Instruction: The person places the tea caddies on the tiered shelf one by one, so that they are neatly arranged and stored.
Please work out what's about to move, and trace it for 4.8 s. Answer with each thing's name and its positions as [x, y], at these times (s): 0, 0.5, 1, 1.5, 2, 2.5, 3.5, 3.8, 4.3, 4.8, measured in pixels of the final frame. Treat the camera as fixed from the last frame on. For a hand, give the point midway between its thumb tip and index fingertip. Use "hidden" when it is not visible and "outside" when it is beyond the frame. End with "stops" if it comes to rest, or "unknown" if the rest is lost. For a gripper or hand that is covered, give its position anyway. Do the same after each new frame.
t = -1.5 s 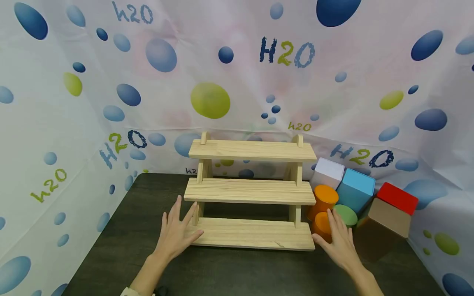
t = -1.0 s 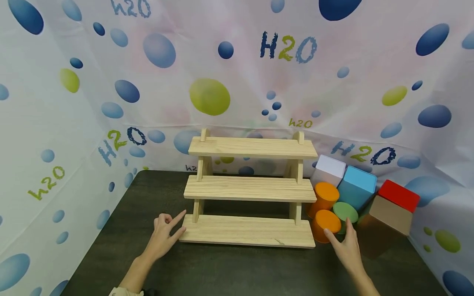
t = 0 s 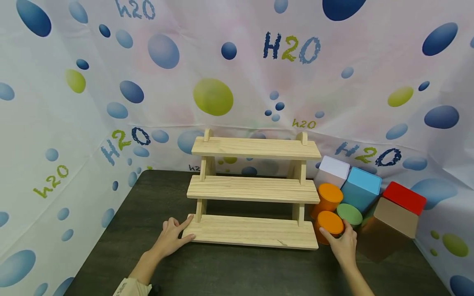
short orange round tea caddy: [328, 226] [327, 226] [330, 228] [330, 224] [304, 220] [270, 221] [231, 223] [225, 223] [220, 221] [215, 220]
right hand: [334, 226] [332, 227] [335, 227] [336, 223] [308, 218] [273, 218] [232, 220] [226, 218] [221, 217] [216, 216]

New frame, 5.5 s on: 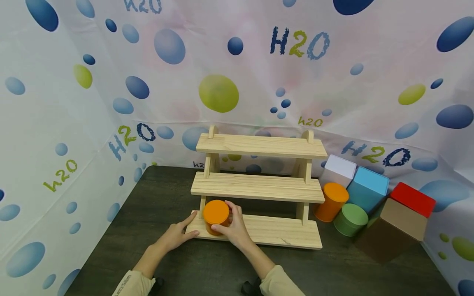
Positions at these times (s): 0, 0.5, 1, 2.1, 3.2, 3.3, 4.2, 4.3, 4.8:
right hand: [217, 213] [218, 213] [238, 212] [283, 212] [331, 206] [335, 205] [340, 198] stops

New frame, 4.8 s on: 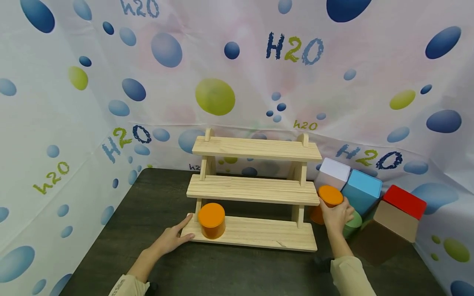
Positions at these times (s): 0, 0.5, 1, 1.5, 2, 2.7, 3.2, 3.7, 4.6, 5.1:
tall orange round tea caddy: [327, 202] [326, 208] [326, 210] [327, 214] [333, 216] [324, 214] [295, 215] [268, 215] [248, 218] [246, 219]
right hand: [333, 199] [331, 204] [330, 205] [331, 209] [340, 210] [330, 208] [299, 209] [271, 209] [250, 210] [247, 211]

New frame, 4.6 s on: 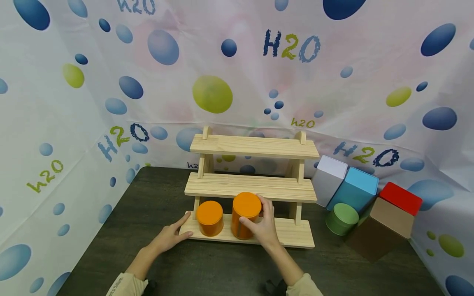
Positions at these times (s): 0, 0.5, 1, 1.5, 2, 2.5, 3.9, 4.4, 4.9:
right hand: [247, 207] [245, 208] [244, 209] [246, 208] [263, 207] [293, 206] [344, 221] [343, 222] [340, 221]

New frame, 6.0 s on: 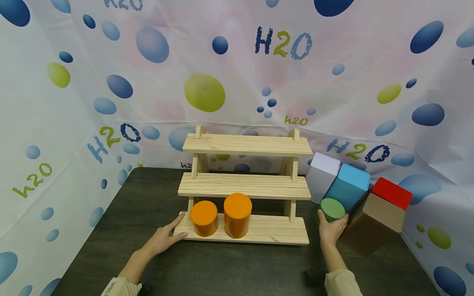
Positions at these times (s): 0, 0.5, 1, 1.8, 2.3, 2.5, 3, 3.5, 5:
green round tea caddy: [331, 211] [328, 211] [326, 211] [326, 216] [318, 219] [312, 219] [290, 222] [277, 220] [273, 220]
right hand: [336, 212] [332, 211] [331, 211] [331, 214] [325, 217] [319, 218] [296, 220] [281, 217] [277, 216]

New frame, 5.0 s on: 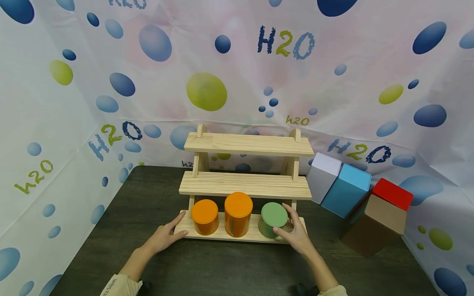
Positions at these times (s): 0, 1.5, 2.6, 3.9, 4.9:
gold square tea caddy: [375, 225] [375, 225] [380, 221] [344, 170] [260, 158]
right hand: [278, 216] [364, 216] [388, 221] [362, 179] [275, 153]

